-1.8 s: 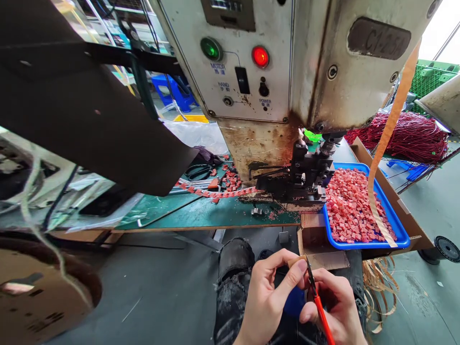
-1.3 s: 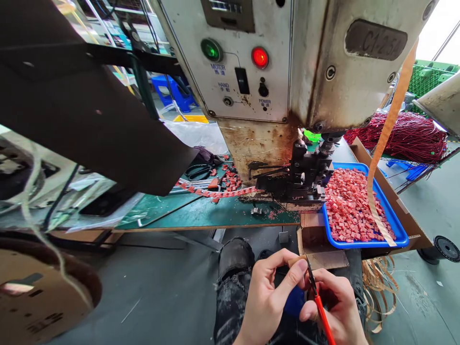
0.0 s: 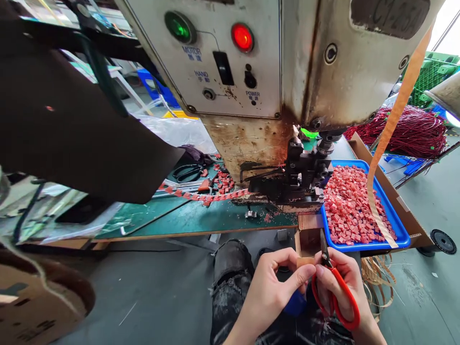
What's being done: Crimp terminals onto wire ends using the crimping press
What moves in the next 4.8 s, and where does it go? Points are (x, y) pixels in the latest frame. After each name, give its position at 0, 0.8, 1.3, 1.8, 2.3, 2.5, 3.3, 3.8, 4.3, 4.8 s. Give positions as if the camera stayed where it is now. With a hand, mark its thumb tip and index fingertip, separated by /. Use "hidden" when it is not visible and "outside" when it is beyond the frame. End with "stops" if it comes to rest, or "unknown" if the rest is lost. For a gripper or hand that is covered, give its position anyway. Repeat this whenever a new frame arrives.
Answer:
red-handled scissors: (333, 276) (346, 233) (351, 240) (351, 242) (349, 244) (356, 241) (340, 265) (338, 272) (338, 266) (337, 264)
small piece of tan paper: (306, 262) (307, 198) (308, 198) (307, 197) (307, 198) (320, 218) (313, 266) (312, 269) (312, 259) (313, 258)
left hand: (318, 265)/(305, 285) (304, 205)/(310, 203) (304, 206)/(309, 202) (297, 205)/(307, 201) (302, 204)/(309, 201) (311, 224)/(321, 220) (309, 276)/(317, 279) (312, 274)/(315, 280) (312, 265)/(313, 269) (312, 264)/(313, 265)
right hand: (313, 266)/(309, 275) (330, 218)/(329, 227) (337, 223)/(334, 231) (335, 226)/(333, 234) (332, 229)/(331, 237) (339, 231)/(338, 229) (320, 273)/(326, 252) (317, 278)/(327, 263) (316, 266)/(328, 255) (317, 263)/(331, 250)

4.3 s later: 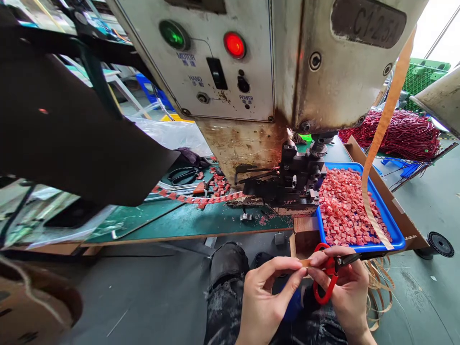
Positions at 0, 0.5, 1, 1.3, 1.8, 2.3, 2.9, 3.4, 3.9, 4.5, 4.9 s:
red-handled scissors: (331, 269) (330, 267) (329, 263) (329, 262) (327, 258) (327, 260) (331, 266) (330, 263) (333, 265) (329, 263) (319, 268)
left hand: (305, 269)/(306, 272) (305, 267)/(306, 268) (307, 265)/(310, 265) (309, 263)/(310, 263) (306, 260)/(307, 261) (307, 258)/(305, 257) (308, 260)/(296, 264) (307, 256)/(292, 261) (314, 259)/(301, 260) (305, 258)/(292, 265) (299, 260)/(298, 257)
right hand: (310, 269)/(322, 258) (310, 266)/(325, 252) (309, 270)/(321, 246) (311, 267)/(322, 245) (307, 262)/(319, 243) (308, 267)/(320, 244) (311, 266)/(323, 249) (314, 262)/(319, 245) (315, 263)/(326, 251) (311, 262)/(323, 250) (311, 261)/(316, 253)

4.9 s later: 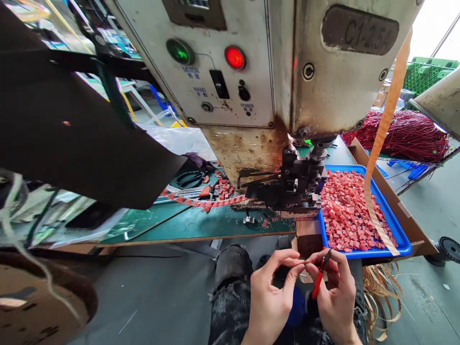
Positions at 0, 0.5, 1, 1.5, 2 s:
red-handled scissors: (321, 273) (331, 264) (335, 275) (337, 280) (334, 273)
small piece of tan paper: (304, 263) (309, 264) (309, 272) stops
left hand: (300, 264)/(299, 261) (305, 267)/(305, 258) (304, 272)/(311, 279) (307, 275)/(311, 283) (306, 271)/(302, 260)
right hand: (312, 265)/(317, 258) (313, 268)/(325, 252) (315, 278)/(330, 265) (318, 277)/(336, 272) (315, 269)/(328, 263)

